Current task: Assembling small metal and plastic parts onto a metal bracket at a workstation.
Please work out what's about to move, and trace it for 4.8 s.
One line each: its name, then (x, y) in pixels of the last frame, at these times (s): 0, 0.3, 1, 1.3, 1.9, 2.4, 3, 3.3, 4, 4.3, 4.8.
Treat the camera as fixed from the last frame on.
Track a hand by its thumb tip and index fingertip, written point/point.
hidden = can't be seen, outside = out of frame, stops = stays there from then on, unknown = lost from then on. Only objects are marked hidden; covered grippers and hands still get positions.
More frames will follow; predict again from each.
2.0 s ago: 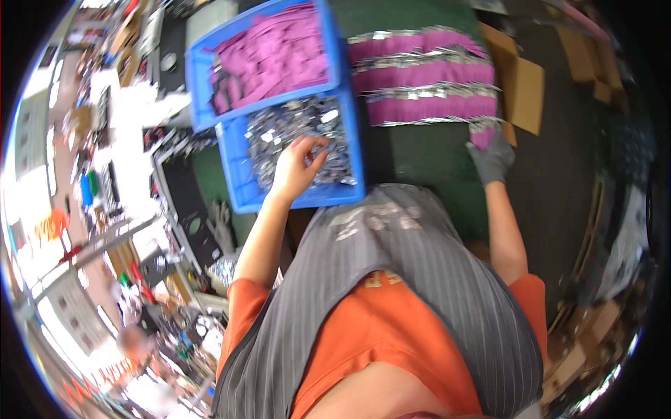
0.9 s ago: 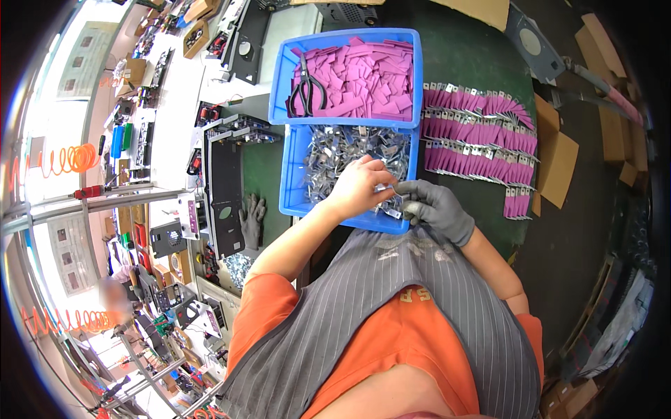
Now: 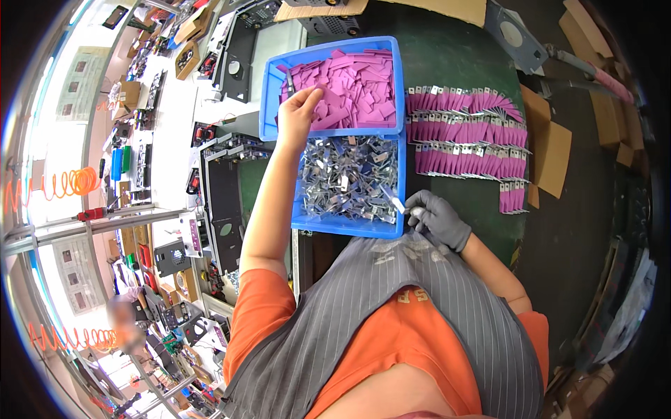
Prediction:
bent metal bracket: (398, 204) (410, 189) (423, 199) (417, 195) (433, 193) (494, 198) stops
pink plastic sleeve: (318, 95) (361, 145) (394, 177) (400, 193) (432, 193) (495, 202) stops
bent metal bracket: hidden hidden hidden hidden hidden hidden (329, 157) (355, 180) (385, 200) (393, 198) (419, 201)
pink plastic sleeve: hidden hidden hidden hidden hidden hidden hidden hidden hidden (344, 109) (392, 176)
left hand: (324, 93)/(325, 87) (359, 137)/(357, 133) (392, 184)/(401, 148) (402, 202)/(418, 167) (390, 193)/(389, 154) (337, 176)/(337, 171) (336, 171)/(335, 168) (353, 184)/(350, 179) (335, 98)/(333, 93) (350, 112)/(346, 106) (393, 182)/(383, 177)
right hand: (416, 212)/(409, 208) (436, 201)/(425, 196) (453, 200)/(441, 193) (432, 184)/(420, 174) (457, 204)/(452, 197) (507, 215)/(512, 208) (455, 195)/(456, 184) (422, 195)/(419, 180) (395, 203)/(387, 193) (402, 203)/(395, 188) (447, 213)/(438, 192)

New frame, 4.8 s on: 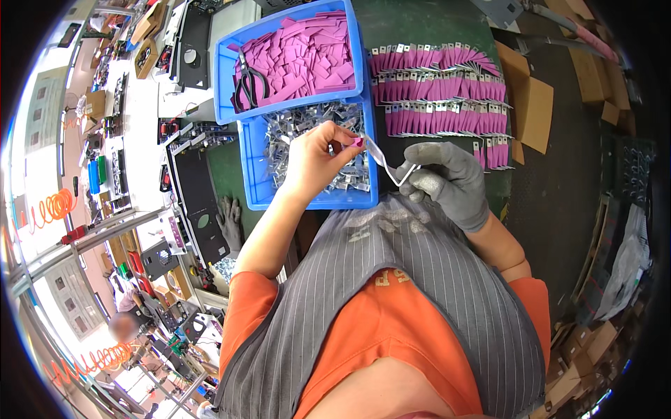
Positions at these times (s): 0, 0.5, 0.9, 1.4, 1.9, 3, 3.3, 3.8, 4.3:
bent metal bracket: (386, 167) (391, 169) (385, 170) (484, 158) (478, 156) (478, 156) (478, 156) hidden hidden
pink plastic sleeve: (356, 142) (362, 162) (371, 174) (485, 161) (478, 159) (478, 159) (478, 159) hidden hidden
bent metal bracket: hidden hidden hidden hidden (334, 153) (374, 166) (375, 165) (395, 157) (401, 165)
pink plastic sleeve: hidden hidden hidden hidden hidden (285, 57) (279, 59) (348, 120) (378, 162)
left hand: (361, 148)/(349, 144) (370, 173)/(370, 154) (384, 183)/(376, 173) (312, 159)/(310, 153) (336, 159)/(337, 156) (292, 60)/(288, 52) (282, 59)/(280, 52) (355, 128)/(344, 119) (383, 169)/(385, 155)
right hand: (422, 176)/(409, 154) (419, 157)/(403, 137) (396, 165)/(391, 150) (488, 177)/(492, 172) (437, 159)/(443, 141) (402, 177)/(389, 173) (404, 168)/(390, 160) (436, 165)/(424, 144) (421, 152)/(409, 136)

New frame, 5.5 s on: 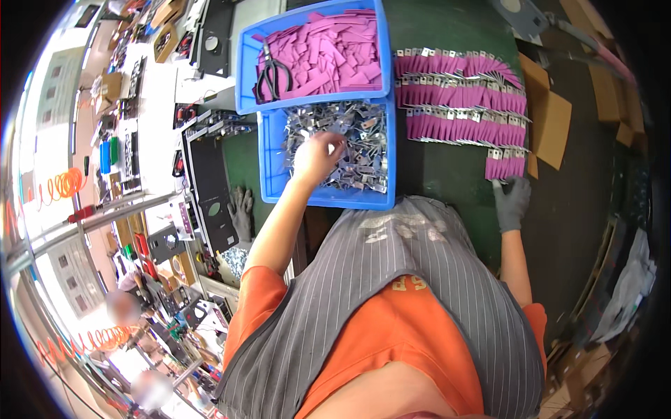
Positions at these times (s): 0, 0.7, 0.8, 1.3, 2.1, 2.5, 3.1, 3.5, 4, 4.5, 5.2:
bent metal bracket: hidden (375, 161) (387, 160) (380, 168) (425, 167) (431, 169) (426, 166) (423, 177) (428, 163) (484, 166) (483, 162)
pink plastic sleeve: hidden hidden hidden (306, 54) (385, 148) (390, 148) (391, 150) (392, 163) (427, 163) (484, 168) (482, 166)
left hand: (346, 149)/(343, 140) (391, 164)/(384, 149) (379, 133)/(371, 122) (314, 51)/(309, 52) (378, 152)/(370, 150) (378, 152)/(371, 151) (380, 155)/(373, 154) (392, 170)/(393, 151) (402, 181)/(410, 154) (380, 175)/(383, 159) (368, 173)/(369, 161)
right hand: (499, 181)/(513, 179) (402, 153)/(393, 145) (410, 154)/(401, 145) (413, 178)/(404, 171) (458, 178)/(453, 167) (460, 175)/(455, 163) (459, 172)/(453, 160) (456, 168)/(447, 155) (447, 177)/(444, 167) (480, 187)/(483, 176) (477, 177)/(485, 166)

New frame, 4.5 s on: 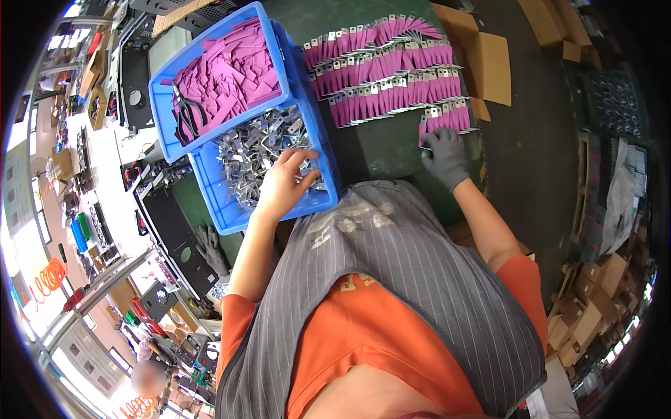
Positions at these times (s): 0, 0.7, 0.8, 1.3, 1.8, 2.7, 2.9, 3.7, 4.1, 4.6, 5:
bent metal bracket: hidden hidden hidden hidden (304, 141) (334, 160) (330, 156) (321, 155) (318, 137) (418, 129) (418, 129)
pink plastic sleeve: hidden hidden hidden hidden hidden (213, 81) (213, 79) (294, 143) (316, 135) (418, 133) (418, 133)
left hand: (320, 174)/(318, 158) (308, 175)/(307, 163) (295, 170)/(294, 163) (285, 144)/(279, 145) (313, 144)/(319, 145) (219, 76)/(219, 70) (223, 85)/(220, 77) (305, 150)/(298, 113) (313, 159)/(305, 116) (291, 173)/(290, 161) (284, 163)/(282, 158)
right hand: (432, 151)/(431, 139) (426, 142)/(430, 129) (428, 139)/(433, 126) (380, 140)/(383, 125) (329, 166)/(323, 155) (358, 160)/(340, 144) (358, 151)/(341, 139) (356, 144)/(336, 130) (353, 148)/(346, 136) (439, 152)/(441, 142) (426, 143)/(431, 128)

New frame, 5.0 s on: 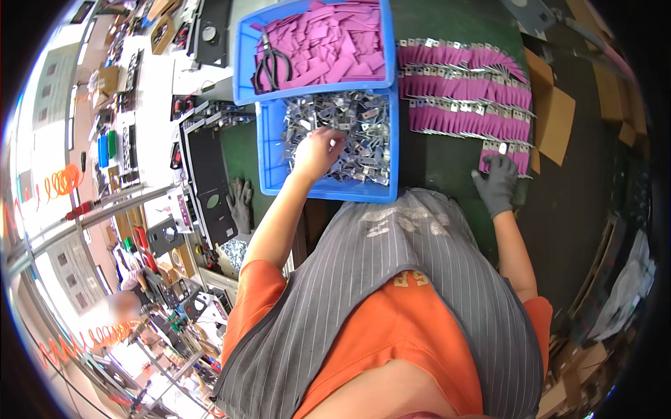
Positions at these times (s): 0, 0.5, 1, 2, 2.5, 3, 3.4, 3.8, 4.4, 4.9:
bent metal bracket: hidden (325, 136) (365, 188) (399, 148) (410, 143) (417, 169) (418, 141) (471, 160) stops
pink plastic sleeve: hidden hidden hidden (300, 33) (362, 103) (393, 153) (418, 143) (470, 163) stops
bent metal bracket: hidden hidden hidden hidden hidden hidden hidden hidden (335, 114) (400, 137)
left hand: (345, 144)/(344, 138) (334, 140)/(326, 146) (352, 195)/(341, 193) (306, 36)/(302, 30) (360, 115)/(355, 97) (386, 156)/(394, 138) (381, 139)/(390, 114) (363, 147)/(369, 133) (347, 118)/(339, 110) (402, 144)/(403, 148)
right hand: (479, 171)/(488, 159) (429, 150)/(434, 137) (402, 185)/(386, 171) (432, 162)/(424, 155) (454, 161)/(444, 155) (449, 169)/(434, 164) (446, 164)/(443, 155) (475, 182)/(477, 178) (473, 163)/(481, 154) (403, 155)/(405, 142)

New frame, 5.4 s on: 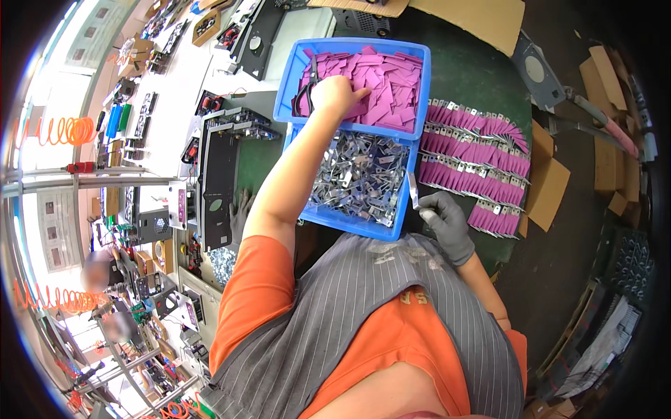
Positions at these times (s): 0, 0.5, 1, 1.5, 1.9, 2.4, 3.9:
bent metal bracket: (414, 194) (435, 189) (438, 195) (432, 201) (423, 183) hidden hidden
pink plastic sleeve: (360, 94) (395, 145) (404, 176) (405, 184) (423, 184) hidden hidden
left hand: (370, 92)/(352, 90) (395, 157)/(395, 135) (403, 189)/(409, 167) (405, 194)/(412, 176) (408, 198)/(417, 183) (351, 241)/(349, 230) (264, 350)/(261, 362)
right hand: (428, 213)/(424, 206) (460, 217)/(454, 209) (472, 235)/(457, 220) (464, 234)/(453, 221) (444, 212)/(444, 200) (482, 213)/(491, 204) (275, 221)/(260, 207)

